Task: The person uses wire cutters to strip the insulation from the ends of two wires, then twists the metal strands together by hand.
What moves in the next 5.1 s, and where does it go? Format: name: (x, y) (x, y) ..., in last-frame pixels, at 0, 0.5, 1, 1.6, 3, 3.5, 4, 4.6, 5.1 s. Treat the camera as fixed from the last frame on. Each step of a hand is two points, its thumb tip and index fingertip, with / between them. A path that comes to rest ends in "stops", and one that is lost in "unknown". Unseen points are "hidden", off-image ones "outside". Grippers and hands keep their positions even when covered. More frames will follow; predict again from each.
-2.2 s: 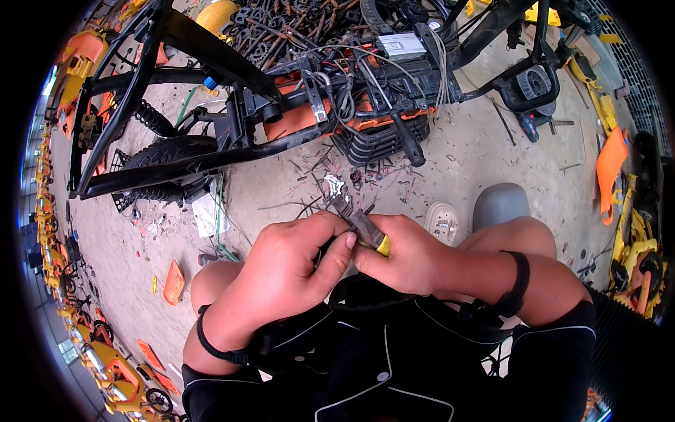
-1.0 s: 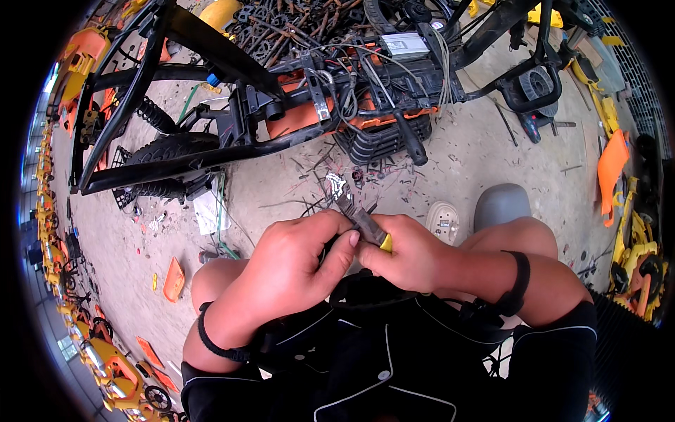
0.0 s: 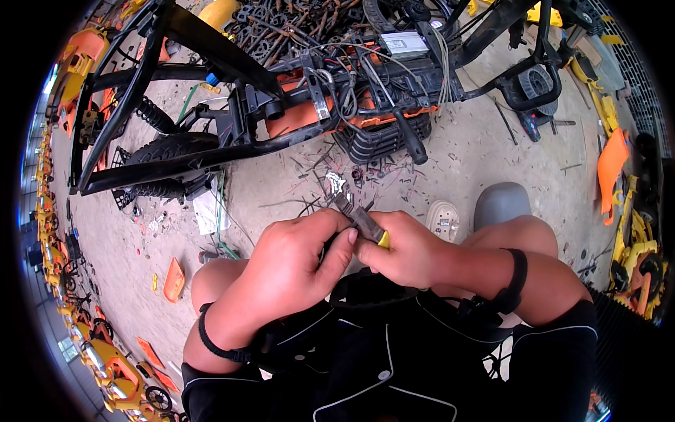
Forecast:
left hand: (350, 238)/(344, 237) (352, 238)/(341, 238) (351, 238)/(343, 237) (351, 238)/(341, 239) (353, 238)/(342, 241) (352, 239)/(341, 240) (351, 237)/(343, 236) (352, 231)/(347, 227) (355, 232)/(352, 226)
right hand: (354, 248)/(355, 244) (351, 246)/(355, 246) (350, 245)/(353, 245) (350, 247)/(352, 245) (350, 248)/(353, 247) (351, 248)/(355, 249) (351, 247)/(353, 247) (348, 240)/(353, 229) (363, 244)/(351, 228)

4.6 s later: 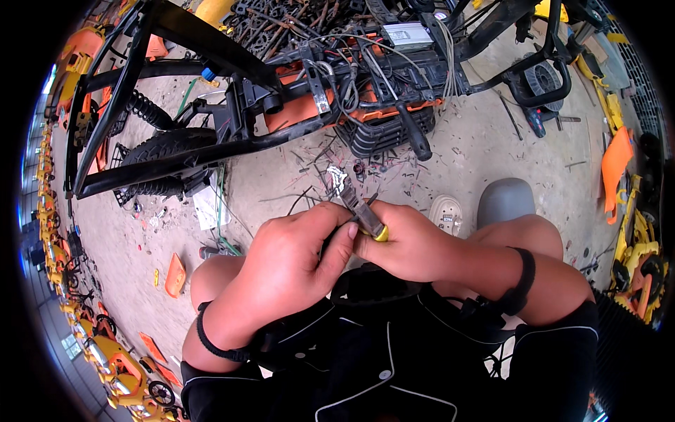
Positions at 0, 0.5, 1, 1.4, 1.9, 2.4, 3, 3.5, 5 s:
green and yellow wire cutters: (377, 228) (380, 228) (416, 214) (426, 196) (390, 219) (381, 225) (381, 226) (379, 226) (385, 221)
thin dark electrical cable: (353, 218) (357, 220) (359, 219) (319, 194) (318, 182) (355, 202) (361, 210) (363, 215) (364, 217)
left hand: (353, 233)/(347, 229) (355, 234)/(352, 228) (344, 225)/(347, 224) (320, 201)/(324, 200) (318, 194)/(328, 185) (354, 211)/(337, 171) (363, 224)/(351, 171) (360, 230)/(353, 169) (368, 231)/(359, 226)
right hand: (349, 241)/(353, 228) (364, 245)/(352, 228) (396, 230)/(388, 209) (408, 217)/(392, 196) (387, 242)/(371, 226) (373, 244)/(362, 232) (375, 239)/(365, 222) (371, 242)/(365, 226) (361, 248)/(365, 239)

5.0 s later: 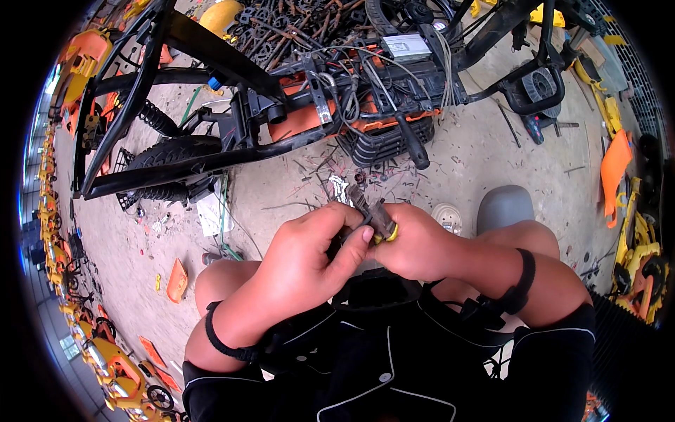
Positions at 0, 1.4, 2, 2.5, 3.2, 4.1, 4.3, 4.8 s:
thin dark electrical cable: (364, 223) (365, 229) (364, 230) (366, 233) hidden hidden (364, 237) (365, 235)
left hand: (368, 236)/(360, 231) (369, 242)/(357, 240) (368, 244)/(355, 243) (370, 247)/(355, 249) unknown
right hand: (362, 253)/(366, 244) (363, 243)/(377, 242) (360, 244)/(376, 244) (361, 247)/(379, 247) (362, 249)/(379, 248) (361, 252)/(375, 248) stops

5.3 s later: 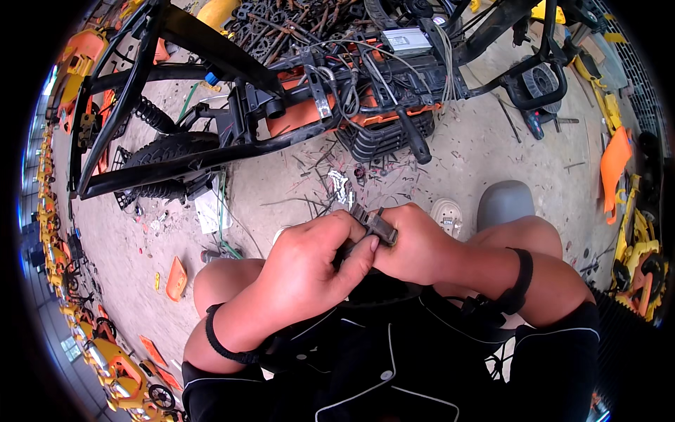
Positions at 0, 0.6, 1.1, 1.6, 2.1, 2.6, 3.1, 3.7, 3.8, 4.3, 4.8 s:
green and yellow wire cutters: (387, 233) (386, 233) (384, 226) (383, 224) (391, 229) (438, 188) (379, 208) (355, 203) (357, 201) (359, 203) (357, 208)
thin dark electrical cable: (368, 232) (367, 231) (364, 221) (366, 217) (375, 220) (295, 182) (325, 182) (309, 168) (311, 168) (327, 179) (332, 195)
left hand: (371, 249)/(357, 250) (372, 247)/(357, 248) (367, 234)/(356, 231) (367, 231)/(357, 229) (374, 232)/(372, 234) (298, 193)/(299, 187) (325, 194)/(326, 189) (313, 175)/(316, 173) (314, 177)/(316, 169) (330, 186)/(316, 164) (333, 200)/(298, 138)
right hand: (362, 247)/(376, 245) (359, 245)/(374, 244) (360, 234)/(370, 235) (358, 232)/(357, 225) (371, 241)/(365, 231) (421, 205)/(409, 190) (371, 252)/(354, 238) (371, 258)/(352, 228) (374, 258)/(353, 226) (383, 254)/(358, 210) (391, 249)/(362, 197)

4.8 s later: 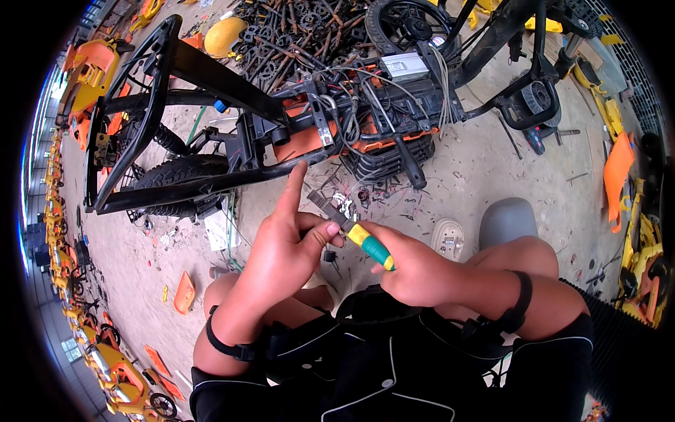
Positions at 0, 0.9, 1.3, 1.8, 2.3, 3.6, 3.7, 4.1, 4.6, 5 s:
left hand: (332, 226)/(300, 169) (332, 219)/(328, 217) (331, 219)/(328, 219) (334, 223)/(333, 221) (333, 226)/(332, 222) (332, 235)/(323, 236) (332, 236)/(323, 237) (332, 236)/(323, 237) (331, 235)/(324, 236) (332, 231)/(326, 230)
right hand: (388, 271)/(361, 222) (381, 268)/(364, 217) (381, 264)/(365, 216) (377, 269)/(364, 239) (388, 267)/(371, 240) (379, 277)/(369, 246) (378, 278)/(366, 244) (379, 280)/(368, 247) (380, 277)/(370, 252) (372, 275)/(357, 241)

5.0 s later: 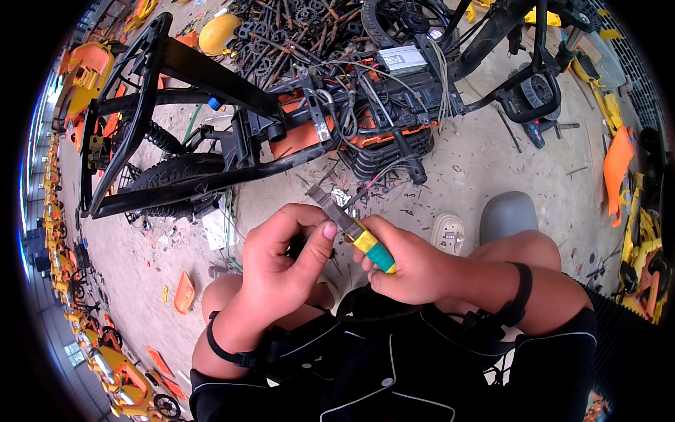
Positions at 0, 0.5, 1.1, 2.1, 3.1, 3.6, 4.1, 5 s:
green and yellow wire cutters: (359, 235) (380, 248) (413, 213) (391, 260) (389, 263) (391, 267) (372, 251) (383, 235)
thin dark electrical cable: (331, 220) (355, 241) (346, 243) (304, 270) (284, 271) (198, 213) (246, 210) (303, 226)
left hand: (331, 230)/(324, 229) (359, 254)/(356, 245) (358, 268)/(348, 272) (245, 246)/(290, 305) (230, 235)/(266, 303) (152, 219)/(195, 241) (202, 218)/(254, 245) (276, 249)/(324, 265)
right hand: (373, 273)/(357, 239) (364, 269)/(357, 248) (386, 219)/(377, 212) (366, 270)/(363, 260) (376, 260)/(370, 247) (375, 279)/(363, 262) (364, 278)/(344, 258) (356, 245)/(351, 228)

